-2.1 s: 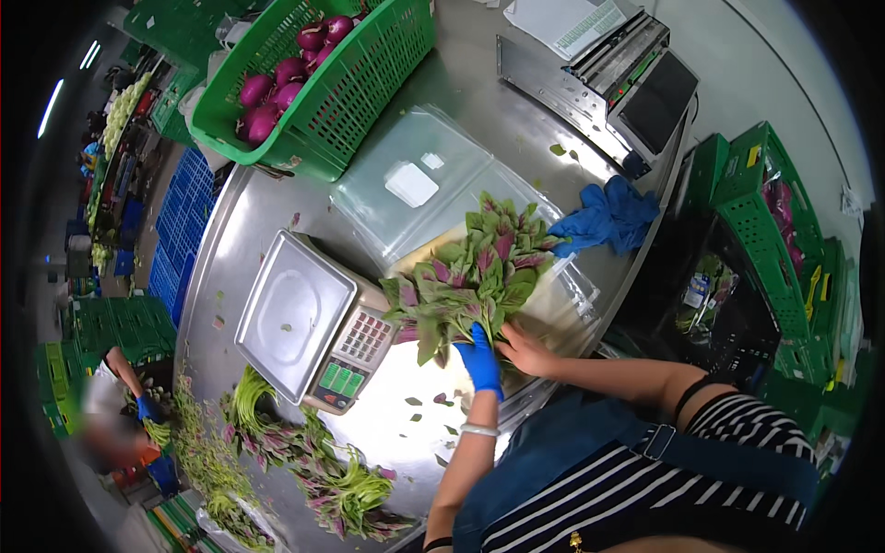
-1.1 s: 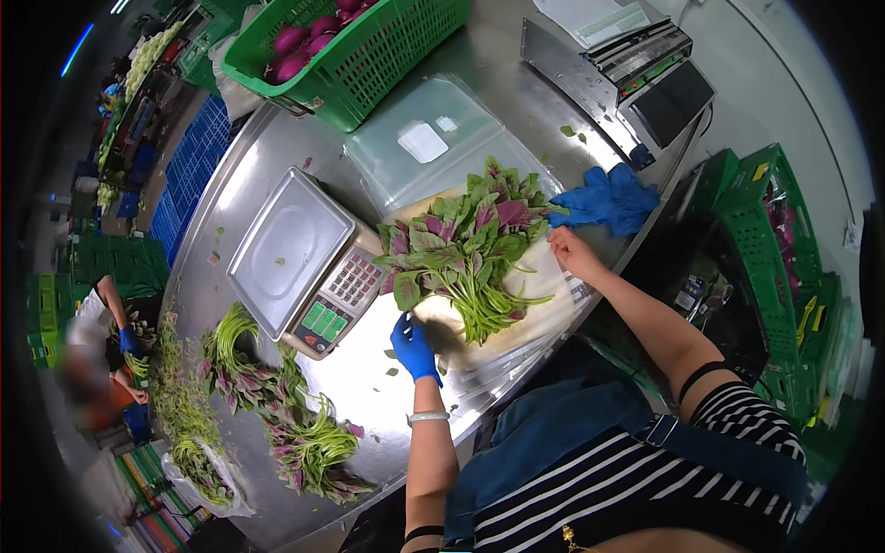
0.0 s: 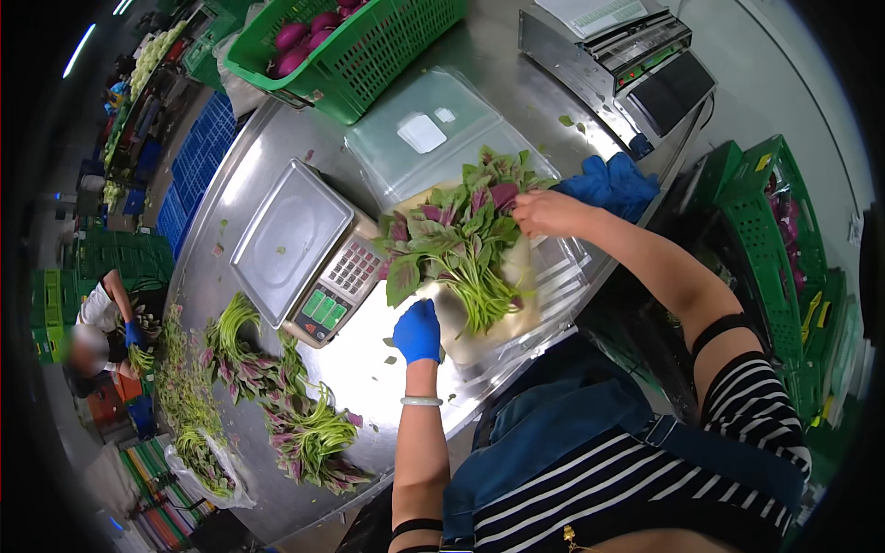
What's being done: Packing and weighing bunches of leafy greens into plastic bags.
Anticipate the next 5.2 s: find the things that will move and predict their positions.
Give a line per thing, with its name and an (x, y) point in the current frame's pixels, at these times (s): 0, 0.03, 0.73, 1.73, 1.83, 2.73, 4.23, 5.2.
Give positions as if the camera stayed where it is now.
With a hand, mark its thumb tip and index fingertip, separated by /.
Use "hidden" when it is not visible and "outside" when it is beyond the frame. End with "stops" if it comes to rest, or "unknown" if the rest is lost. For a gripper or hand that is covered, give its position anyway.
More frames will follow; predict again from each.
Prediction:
bunch of green and purple amaranth: (459, 246) (454, 246) (493, 274) (490, 275) (489, 275) (479, 219) (506, 249) (437, 309)
yellowish translucent plastic sheet: (484, 283) (480, 284) (474, 308) (473, 303) (475, 298) (479, 219) (486, 237) (471, 306)
clear plastic bag: hidden hidden hidden hidden hidden (471, 292) (492, 260) (459, 327)
left hand: (430, 303)/(424, 307) (429, 302)/(422, 305) (476, 342)/(452, 313) (480, 343)/(446, 311) (480, 342)/(447, 310) (494, 351)/(497, 338) (590, 373)/(599, 362) (386, 378)/(417, 367)
right hand: (533, 239)/(534, 234) (525, 242)/(528, 237) (481, 339)/(482, 332) (493, 302)/(480, 296) (505, 309)/(492, 297) (506, 234)/(481, 187) (521, 278)/(509, 251) (529, 291)/(546, 281)

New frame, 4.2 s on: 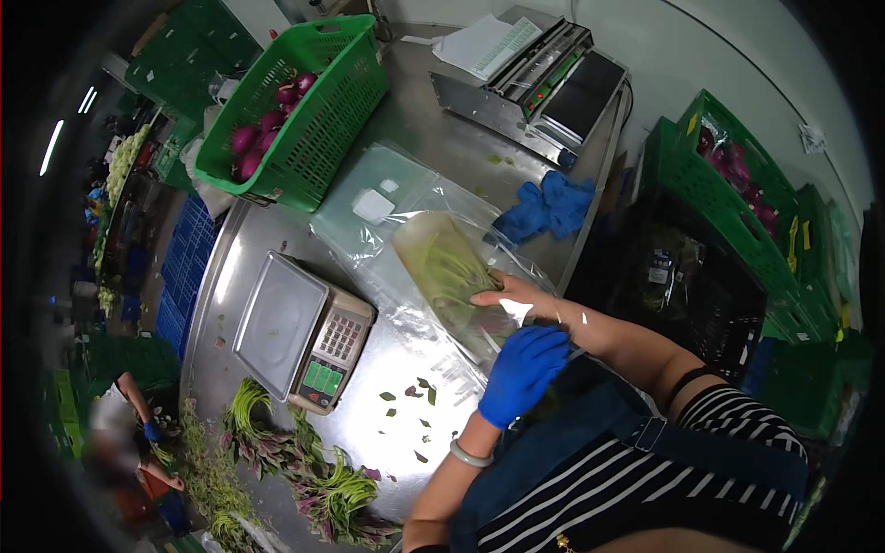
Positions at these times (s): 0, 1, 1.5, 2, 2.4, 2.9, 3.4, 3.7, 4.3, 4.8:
bunch of green and purple amaranth: (463, 288) (400, 352) (424, 378) (425, 392) (407, 398) (475, 389) (478, 395) (472, 387) (474, 394) (478, 392)
yellowish translucent plastic sheet: (456, 283) (454, 349) (479, 336) (369, 159) (407, 234) stops
clear plastic bag: (442, 297) (421, 357) (456, 369) (451, 399) (411, 397) (505, 397) (512, 402) (505, 391) (495, 403) (486, 396)
left hand: (558, 374)/(563, 361) (378, 417)/(405, 404) (406, 432)/(447, 432) (425, 448)/(463, 452) (357, 440)/(388, 437) (521, 467)/(532, 458) (531, 479)/(535, 469) (522, 480)/(530, 469) (509, 478)/(506, 465) (456, 451)/(471, 464)
right hand: (477, 308)/(467, 289) (459, 311)/(471, 299) (457, 449)/(454, 437) (573, 229)/(558, 211) (440, 314)/(433, 306) (581, 377)/(572, 377) (547, 487)/(545, 482) (620, 405)/(617, 399) (569, 382)/(561, 377) (545, 338)/(550, 346)

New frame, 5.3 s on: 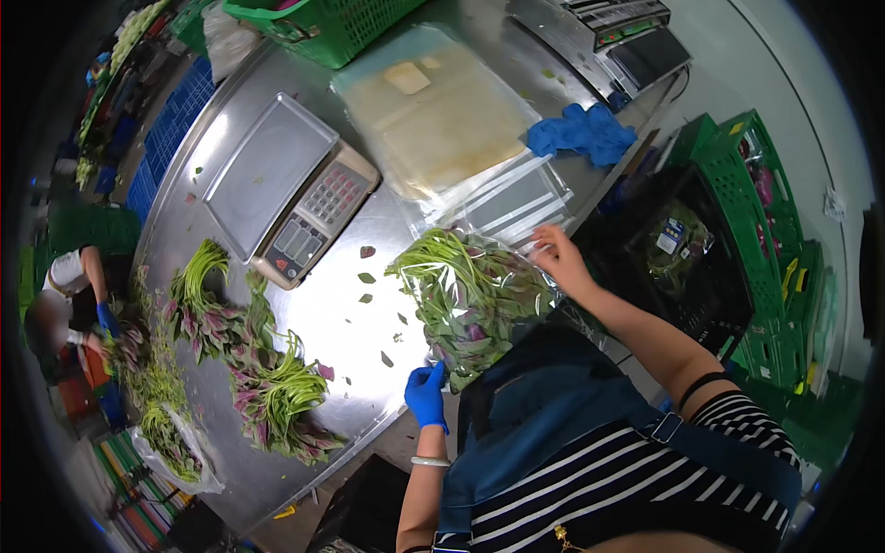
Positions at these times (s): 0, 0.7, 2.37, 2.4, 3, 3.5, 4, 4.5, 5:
bunch of green and purple amaranth: (467, 297) (657, 273) (664, 266) (664, 265) hidden hidden hidden hidden hidden
clear plastic bag: (473, 297) (657, 273) (664, 266) (664, 265) hidden hidden hidden hidden hidden
bunch of green and purple amaranth: (281, 401) (281, 401) (281, 401) (281, 401) (281, 401) (278, 402) (285, 408) (306, 392) (310, 384)
left hand: (438, 364)/(436, 371) (474, 274)/(459, 250) (637, 259)/(655, 234) (642, 256)/(657, 234) (401, 360)/(395, 347) (311, 387)/(307, 386) (326, 411)/(321, 398) (362, 399)/(352, 385) (354, 401)/(354, 384)
right hand: (533, 262)/(534, 240) (680, 263)/(676, 249) (649, 285)/(669, 261) (649, 283)/(667, 260) (558, 279)/(554, 275) (311, 376)/(289, 353) (319, 404)/(317, 395) (340, 380)/(339, 373) (333, 365)/(330, 357)

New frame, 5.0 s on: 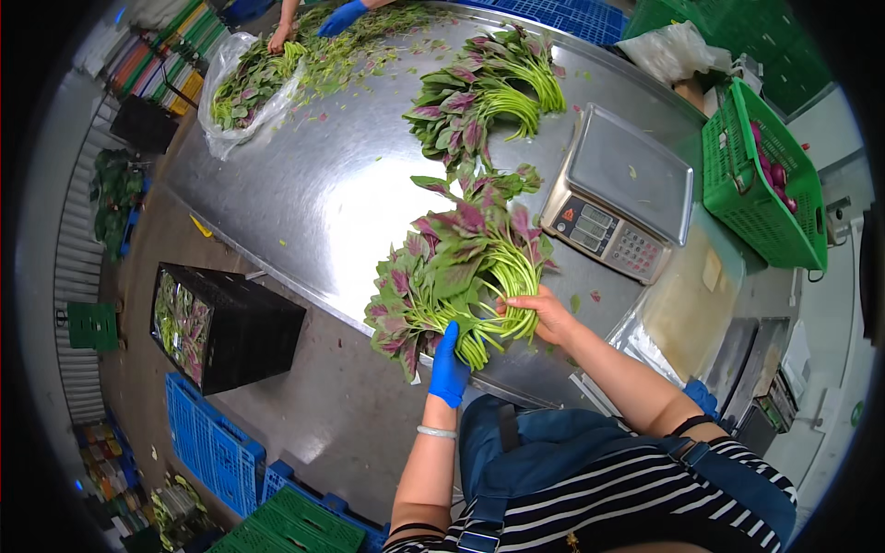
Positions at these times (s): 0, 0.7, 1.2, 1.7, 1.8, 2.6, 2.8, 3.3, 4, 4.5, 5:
bunch of green and purple amaranth: (463, 276) (458, 281) (466, 280) (499, 243) (510, 244) (610, 217) (672, 176) (650, 162) (640, 161) stops
small bunch of amaranth: hidden hidden hidden (425, 303) (435, 303) (473, 277) (484, 300) (425, 252) (482, 290) (477, 291) (393, 211)
left hand: (455, 326)/(465, 316) (479, 334)/(476, 321) (483, 348)/(479, 334) (480, 337)/(471, 328) (479, 335)/(471, 327) (490, 372)/(480, 359) (457, 366)/(452, 348) (429, 302)/(421, 283) (499, 337)/(502, 324) (492, 324)/(503, 318) (444, 271)/(442, 250)
right hand: (508, 305)/(502, 292) (489, 337)/(485, 309) (495, 333)/(487, 308) (520, 322)/(515, 292) (535, 312)/(528, 283) (628, 274)/(623, 251) (685, 230)/(680, 207) (644, 196)/(646, 183) (498, 323)/(493, 330) (514, 323)/(510, 312) (692, 189)/(686, 174)

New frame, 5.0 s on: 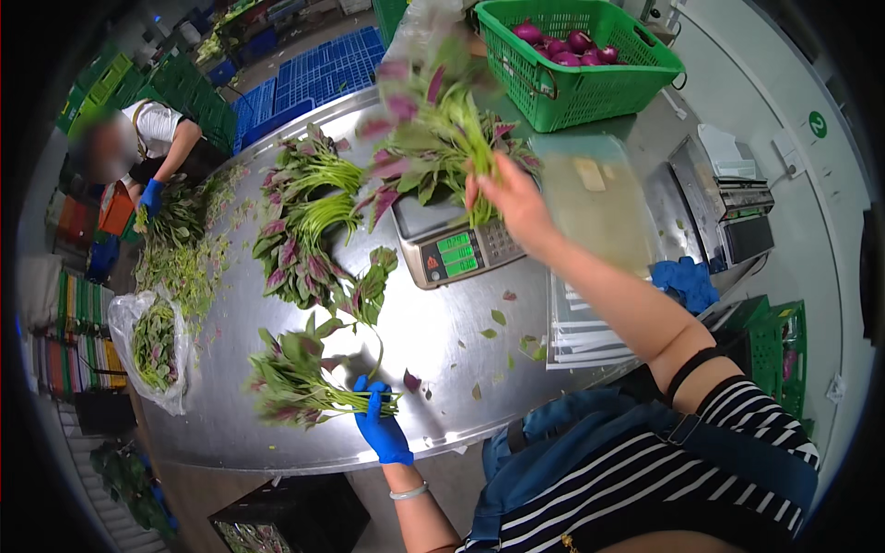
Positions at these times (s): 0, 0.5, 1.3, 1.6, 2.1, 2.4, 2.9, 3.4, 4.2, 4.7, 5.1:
yellowish translucent plastic sheet: (599, 214) (599, 214) (598, 267) (606, 271) (606, 271) (606, 271) (606, 271) (629, 302) (611, 304) (597, 302) (597, 299)
bunch of green and purple amaranth: (442, 163) (442, 163) (442, 163) (442, 163) (533, 143) (591, 257) (594, 266) (594, 266) (597, 264) (612, 312) (608, 304)
small bunch of amaranth: (311, 380) (363, 380) stops
left hand: (377, 395)/(365, 379) (398, 408)/(393, 401) (481, 310)/(476, 296) (391, 200)/(411, 209) (529, 173)/(533, 173) (592, 263)/(581, 266) (520, 303)/(514, 295) (532, 298)/(522, 290) (571, 283)/(564, 266) (571, 348)/(575, 306) (568, 346)/(574, 316)
right hand: (480, 179)/(467, 170) (512, 183)/(516, 162) (600, 336)/(594, 322) (511, 181)/(513, 184) (557, 198)/(565, 183) (595, 299)/(596, 301) (671, 305)/(673, 299) (643, 303)/(644, 297) (635, 298)/(638, 296) (590, 344)/(590, 343) (589, 332)/(566, 303)

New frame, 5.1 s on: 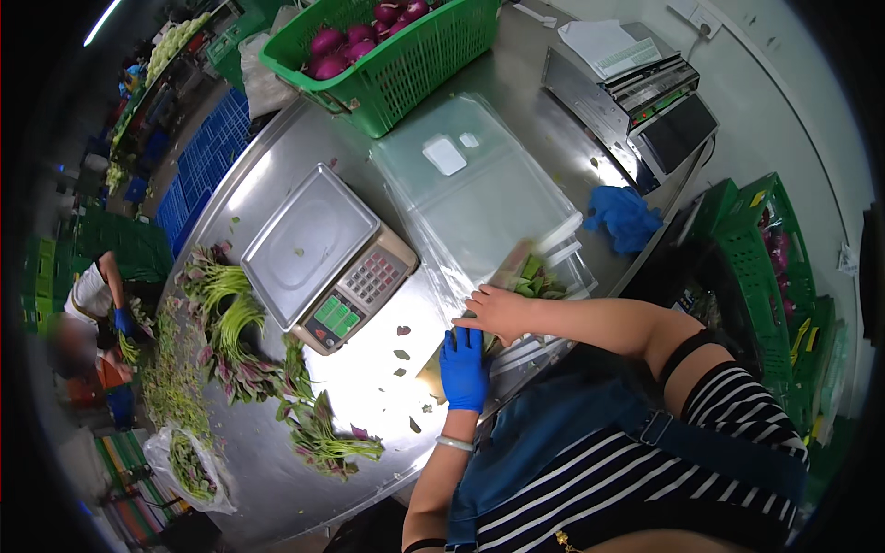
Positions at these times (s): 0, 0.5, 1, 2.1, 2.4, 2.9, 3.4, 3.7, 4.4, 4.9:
yellowish translucent plastic sheet: (484, 304) (588, 258) (566, 285) (480, 356) (481, 330) (491, 356) (556, 48) (531, 142) (497, 189) (497, 189)
bunch of green and purple amaranth: (514, 290) (588, 256) (567, 282) (490, 338) (479, 316) (479, 355) (478, 358) (483, 359) (502, 366) (493, 366)
clear plastic bag: hidden (482, 254) (493, 227) (502, 347) (492, 334) (492, 377) (489, 385) (498, 389) (522, 392) (517, 391)
left hand: (482, 355)/(472, 326) (501, 253)/(500, 244) (505, 227)/(504, 220) (442, 392)/(466, 387) (415, 380)/(443, 373) (428, 406)/(467, 412) (442, 416)/(476, 427) (445, 422)/(478, 432) (498, 447)/(516, 443) (505, 471)/(512, 460)
right hand: (499, 333)/(458, 316) (611, 270)/(606, 235) (575, 266)/(566, 289) (572, 355)/(549, 319) (569, 284)/(574, 264) (525, 415)/(540, 404) unknown

